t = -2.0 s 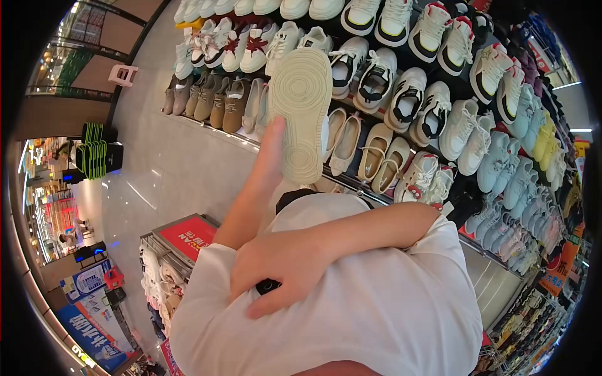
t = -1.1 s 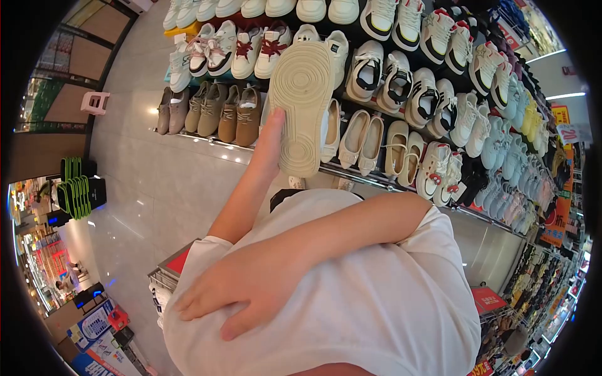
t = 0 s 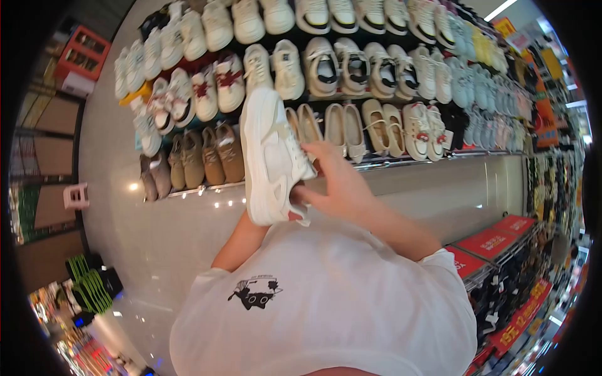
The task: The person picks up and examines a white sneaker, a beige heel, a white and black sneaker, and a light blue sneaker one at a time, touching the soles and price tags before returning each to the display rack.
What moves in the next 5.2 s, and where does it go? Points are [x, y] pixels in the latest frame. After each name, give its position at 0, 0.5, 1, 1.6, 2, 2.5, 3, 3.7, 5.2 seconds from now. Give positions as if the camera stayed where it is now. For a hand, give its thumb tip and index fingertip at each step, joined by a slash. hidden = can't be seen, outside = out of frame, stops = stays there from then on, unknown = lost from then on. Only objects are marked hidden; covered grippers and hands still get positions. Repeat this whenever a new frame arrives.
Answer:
white sneaker with tan sole: [273, 158] [353, 155] [422, 167] [435, 179] [404, 202] [356, 262] [296, 280] [209, 261] [132, 139]
left hand: [268, 168]/[293, 154] [331, 140]/[359, 144] [410, 155]/[422, 156] [449, 204]/[434, 183] [411, 240]/[391, 198] [335, 288]/[360, 288] [279, 292]/[243, 300] [188, 271]/[185, 266] [126, 135]/[126, 130]
right hand: [305, 187]/[306, 147] [378, 175]/[388, 147] [450, 188]/[455, 161] [447, 189]/[446, 173] [428, 216]/[425, 195] [395, 292]/[400, 227] [326, 308]/[345, 289] [240, 284]/[216, 277] [171, 184]/[176, 172]

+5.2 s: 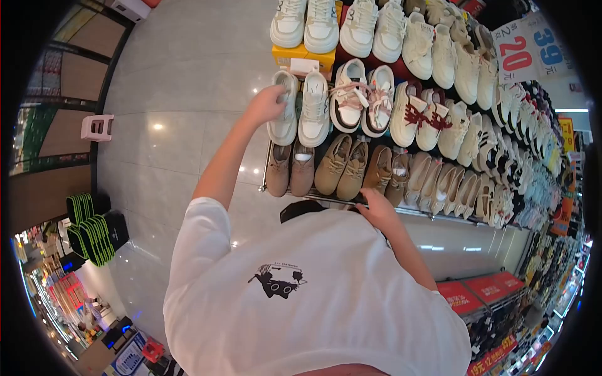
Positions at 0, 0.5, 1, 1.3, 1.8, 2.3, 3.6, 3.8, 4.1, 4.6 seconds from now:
beige heeled shoe: [417, 179] [417, 179] [417, 179] [417, 179] [417, 179] [417, 179] [417, 179] [417, 179] [417, 184] [435, 205]
left hand: [284, 104]/[282, 96] [295, 98]/[294, 89] [295, 100]/[298, 89] [296, 105]/[298, 87] [299, 108]/[298, 83] [221, 157]/[219, 153] [419, 149]/[419, 151] [422, 150]/[419, 152] [426, 156]/[421, 159] [433, 197]/[432, 198]
right hand: [359, 206]/[363, 192] [343, 193]/[345, 181] [337, 181]/[337, 177] [338, 192]/[338, 188] [367, 236]/[368, 230] [377, 256]/[377, 254] [412, 278]/[410, 277] [425, 270]/[421, 269] [431, 263]/[429, 262] [438, 267]/[436, 265]

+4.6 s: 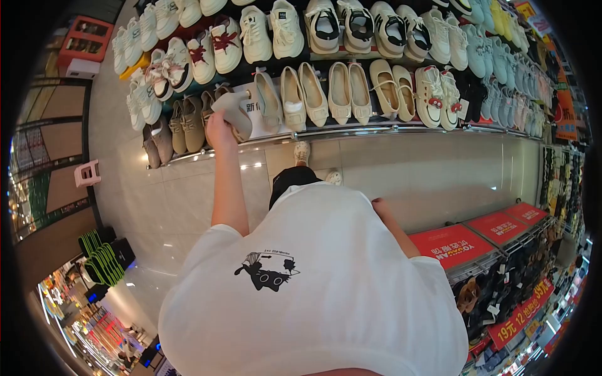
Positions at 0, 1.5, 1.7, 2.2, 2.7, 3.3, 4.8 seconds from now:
beige heeled shoe: [233, 115] [347, 203] [336, 211] [255, 241] [223, 258] [225, 243] [237, 114]
left hand: [220, 108]/[222, 110] [293, 196]/[323, 191] [293, 218]/[328, 221] [246, 237]/[272, 244] [225, 255]/[244, 263] [219, 216]/[231, 213] [229, 116]/[226, 121]
right hand: [373, 204]/[372, 201] [400, 178]/[396, 161] [373, 169]/[368, 150] [248, 213]/[250, 191] [214, 230]/[220, 212] [235, 264]/[223, 258] [285, 162]/[285, 155]

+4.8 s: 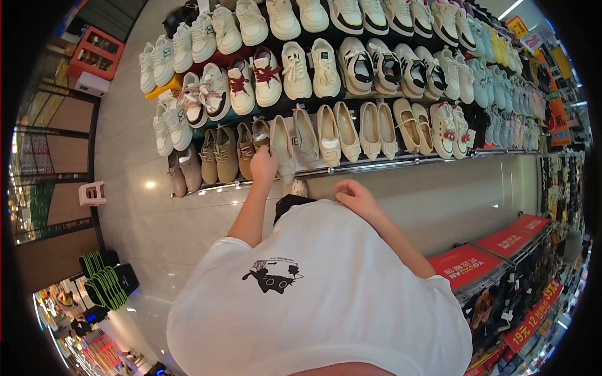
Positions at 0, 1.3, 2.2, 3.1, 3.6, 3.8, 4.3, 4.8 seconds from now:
beige heeled shoe: [282, 149] [287, 141] [286, 133] stops
cream sneaker with black sole: [325, 68] [325, 68] [325, 67] [324, 64] [324, 65] [327, 65] [331, 92] [328, 170]
left hand: [273, 150]/[269, 154] [298, 137]/[296, 138] [338, 72]/[326, 49] [343, 81]/[326, 49] [343, 78]/[327, 48] [343, 80]/[329, 49] [347, 104]/[318, 76] [315, 189]/[304, 154]
right hand: [337, 196]/[335, 189] [333, 177]/[332, 171] [401, 161]/[397, 156] [411, 160]/[407, 155] [412, 167]/[408, 161] [411, 172]/[408, 164] [399, 187]/[397, 180] [359, 207]/[356, 203]

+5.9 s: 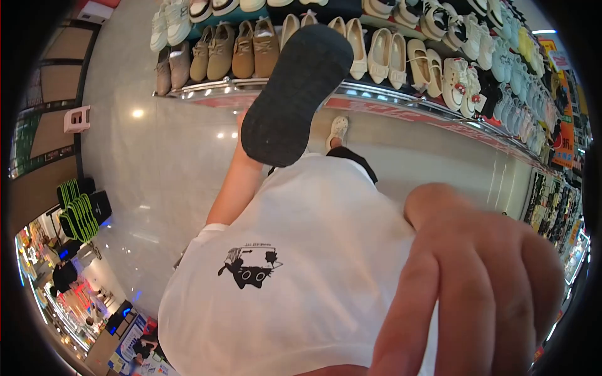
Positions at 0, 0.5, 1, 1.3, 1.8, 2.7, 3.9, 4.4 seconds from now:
cream sneaker with black sole: [296, 94] [317, 86] [358, 46] [382, 38] [394, 27] [382, 27] outside outside
left hand: [251, 105]/[283, 95] [262, 88]/[292, 77] [331, 40]/[357, 52] [330, 25]/[353, 33] [342, 10]/[370, 16] [332, 33]/[352, 30] [290, 16]/outside [273, 14]/outside
right hand: [451, 240]/[488, 209] [423, 97]/[433, 48] [431, 51]/[433, 17] [432, 34]/[430, 12] [429, 28]/[426, 9] [419, 31]/[419, 3] [288, 11]/[289, 12] [303, 3]/outside

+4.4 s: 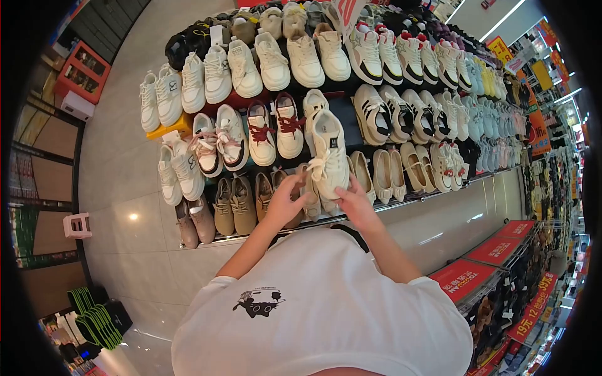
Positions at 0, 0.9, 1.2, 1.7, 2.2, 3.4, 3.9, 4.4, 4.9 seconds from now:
cream sneaker with black sole: [329, 158] [346, 117] stops
cream sneaker with black sole: [315, 106] [315, 106] [315, 106] [318, 120] [324, 128] [298, 247] [318, 285] [297, 282] [281, 263]
left hand: [309, 195]/[305, 174] [322, 163]/[322, 162] [325, 143]/[325, 149] [320, 138]/[320, 143] [323, 148]/[325, 154] [299, 283]/[273, 268] [298, 308]/[297, 271] [288, 310]/[290, 272] [287, 294]/[270, 265]
right hand: [338, 188]/[339, 170] [358, 143]/[355, 144] [359, 153]/[354, 152] [359, 169]/[350, 167] [374, 165]/[364, 163] [329, 277]/[334, 270] [357, 286]/[360, 278] [344, 274]/[332, 258] [343, 280]/[331, 260]

